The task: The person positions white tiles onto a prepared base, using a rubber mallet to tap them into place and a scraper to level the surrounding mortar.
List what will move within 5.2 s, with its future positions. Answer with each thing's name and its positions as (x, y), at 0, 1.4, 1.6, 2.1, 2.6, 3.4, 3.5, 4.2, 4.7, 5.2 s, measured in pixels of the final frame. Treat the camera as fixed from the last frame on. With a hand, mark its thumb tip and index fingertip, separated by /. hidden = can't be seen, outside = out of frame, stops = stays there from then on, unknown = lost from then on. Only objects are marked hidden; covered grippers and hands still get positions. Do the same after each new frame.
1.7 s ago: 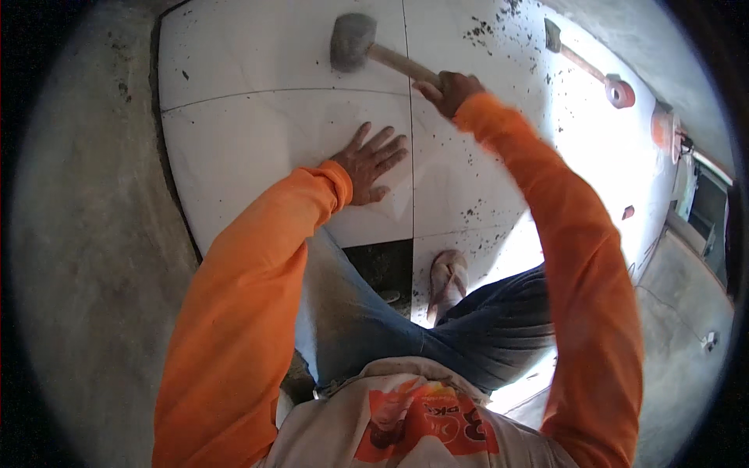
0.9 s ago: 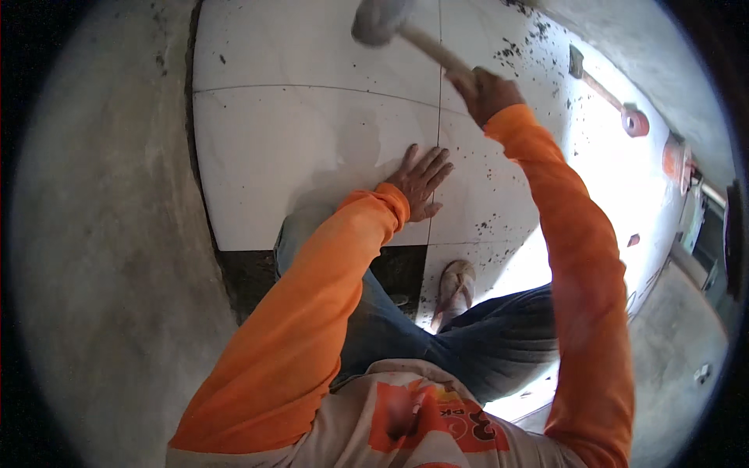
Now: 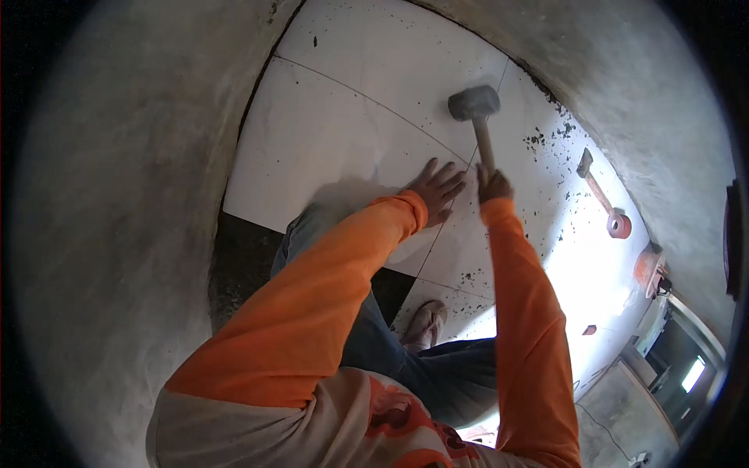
rubber mallet with wooden handle: (480, 126) (421, 70) (415, 77) (415, 77) (381, 89) (432, 73) (399, 98) (511, 304) (507, 314) (507, 314)
wide-blade metal scraper: hidden hidden hidden hidden hidden (355, 322) (355, 322) (355, 322) (355, 322) (400, 328)
left hand: (451, 210)/(463, 181) (332, 137)/(308, 106) (325, 143)/(299, 114) (319, 134)/(302, 103) (317, 161)/(326, 147) (274, 112)/(282, 116) (286, 81)/(287, 91) (343, 70)/(348, 49) (346, 151)/(351, 119) (325, 176)/(320, 143)
right hand: (479, 163)/(490, 177) (415, 131)/(414, 159) (419, 135)/(413, 152) (400, 132)/(400, 155) (364, 152)/(370, 166) (382, 133)/(377, 140) (365, 160)/(365, 163) (467, 306)/(461, 318) (351, 319)/(356, 304) (402, 331)/(402, 318)

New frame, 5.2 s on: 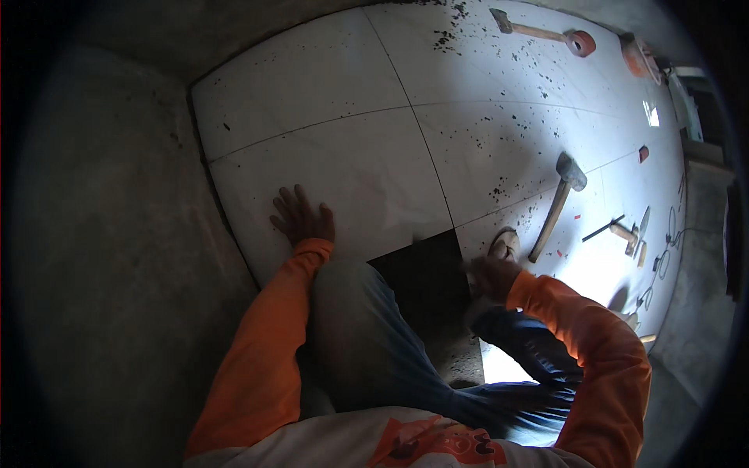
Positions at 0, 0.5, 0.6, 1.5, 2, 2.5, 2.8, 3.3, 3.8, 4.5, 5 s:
wide-blade metal scraper: (474, 276) (436, 122) (434, 120) (431, 117) (472, 280) (446, 114) (437, 160) (467, 184) (458, 201) (573, 292) (538, 312)
right hand: (478, 278)/(472, 266) (450, 147)/(456, 144) (444, 150)/(453, 148) (445, 148)/(451, 134) (472, 292)/(478, 274) (443, 138)/(450, 133) (449, 188)/(456, 175) (471, 223)/(478, 210) (464, 239)/(471, 227) (564, 308)/(562, 311) (542, 296)/(548, 305)

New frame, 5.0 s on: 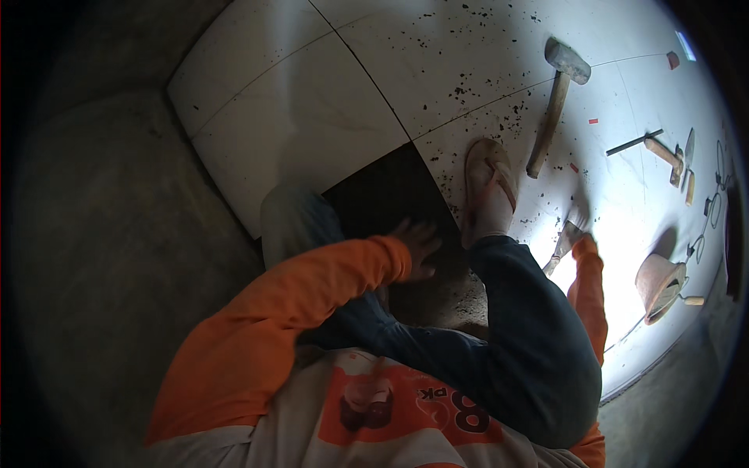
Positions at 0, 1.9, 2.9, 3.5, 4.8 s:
rubber mallet with wooden handle: (556, 96) (300, 82) (362, 120) (335, 122) (295, 122)
wide-blade metal scraper: (562, 248) (559, 233) stops
left hand: (431, 263)/(433, 231) (292, 114)/(265, 101) (298, 114)/(272, 99) unknown
right hand: (565, 228)/(576, 240) (314, 121)/(337, 118) (357, 150)/(366, 144) (352, 154)/(366, 158) (311, 145)/(332, 151)

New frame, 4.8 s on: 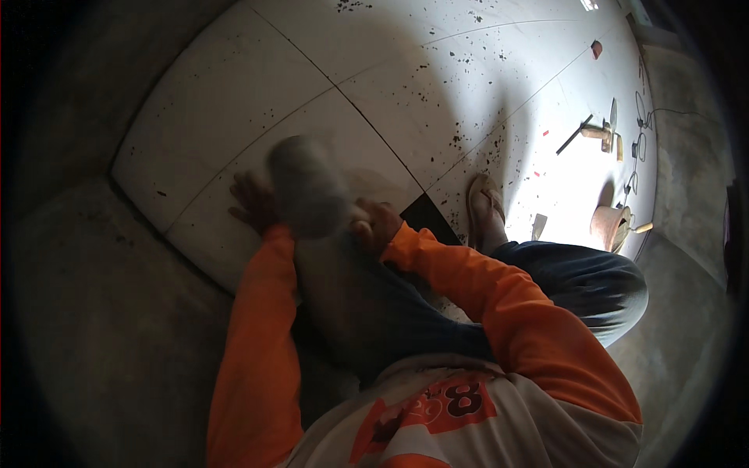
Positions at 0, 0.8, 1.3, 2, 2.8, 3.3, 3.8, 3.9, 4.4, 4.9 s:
rubber mallet with wooden handle: (324, 201) (297, 194) (280, 198) (284, 197) (243, 206) (259, 216) (356, 108) (371, 95) (473, 90) (473, 94)
left hand: (283, 182)/(247, 174) (264, 209)/(232, 215) unknown
right hand: (348, 222)/(357, 219) (333, 210)/(347, 207) (317, 220)/(332, 210) (322, 219)/(335, 209) (319, 221)/(330, 212) (326, 227)/(335, 215) (410, 142)/(429, 143) (431, 129)/(451, 131) (500, 128)/(511, 132) (549, 104)/(558, 106)

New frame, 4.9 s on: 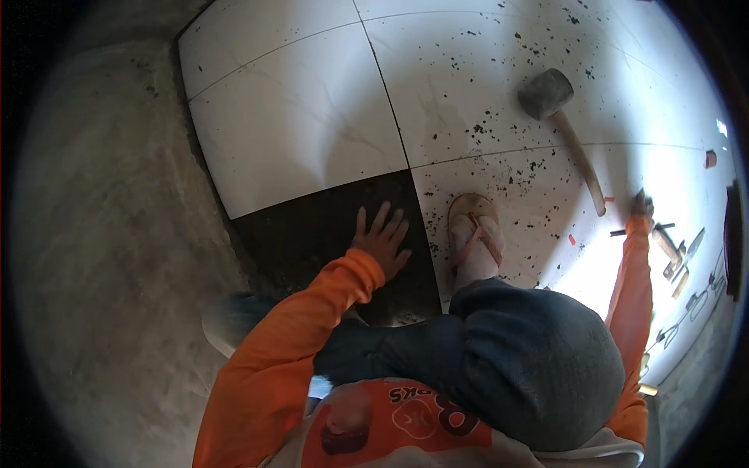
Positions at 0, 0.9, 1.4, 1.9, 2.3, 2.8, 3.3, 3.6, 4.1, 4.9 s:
wide-blade metal scraper: (539, 306) (539, 306) (539, 306) (544, 305) (553, 252) (413, 122) (433, 212) (418, 156) (515, 174) (466, 148)
left hand: (405, 247)/(403, 216) (326, 169)/(339, 177) (337, 166)/(343, 175) (374, 209)/(368, 199) (414, 181)/(406, 147) (441, 261)/(438, 233) (392, 242)/(386, 238) (356, 108)/(343, 91) (428, 262)/(439, 233) (418, 171)/(407, 135)
right hand: (639, 185)/(648, 195) (594, 202)/(603, 200) (635, 218)/(636, 227) (510, 278)/(523, 268) (467, 239)/(472, 215) (410, 115)/(425, 103) (440, 218)/(444, 211) (424, 172)/(429, 167) (520, 171)/(514, 165) (474, 157)/(469, 147)

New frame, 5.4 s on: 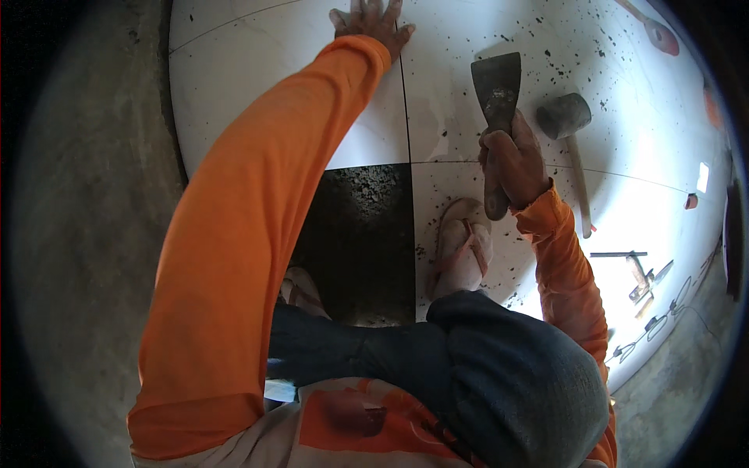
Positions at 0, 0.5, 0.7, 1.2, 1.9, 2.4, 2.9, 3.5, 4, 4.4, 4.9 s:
wide-blade metal scraper: (497, 123) (424, 30) (430, 44) (432, 217) (522, 280) stops
left hand: (413, 37)/(395, 6) (405, 264)/(415, 228) (396, 317)/(406, 289) (380, 268)/(379, 255) (422, 217)/(419, 172) (263, 341)/(238, 314) (283, 433)/(252, 409) (206, 390)/(217, 369) (201, 382)/(211, 364) (201, 378)/(212, 360) (195, 370)/(206, 353)
right hand: (492, 132)/(485, 121) (411, 40)/(419, 36) (410, 59)/(420, 55) (439, 260)/(441, 245) (523, 287)/(536, 278) (417, 161)/(415, 129) (471, 124)/(484, 94) (420, 171)/(410, 149) (438, 183)/(417, 148) (434, 89)/(416, 69) (437, 140)/(415, 121)

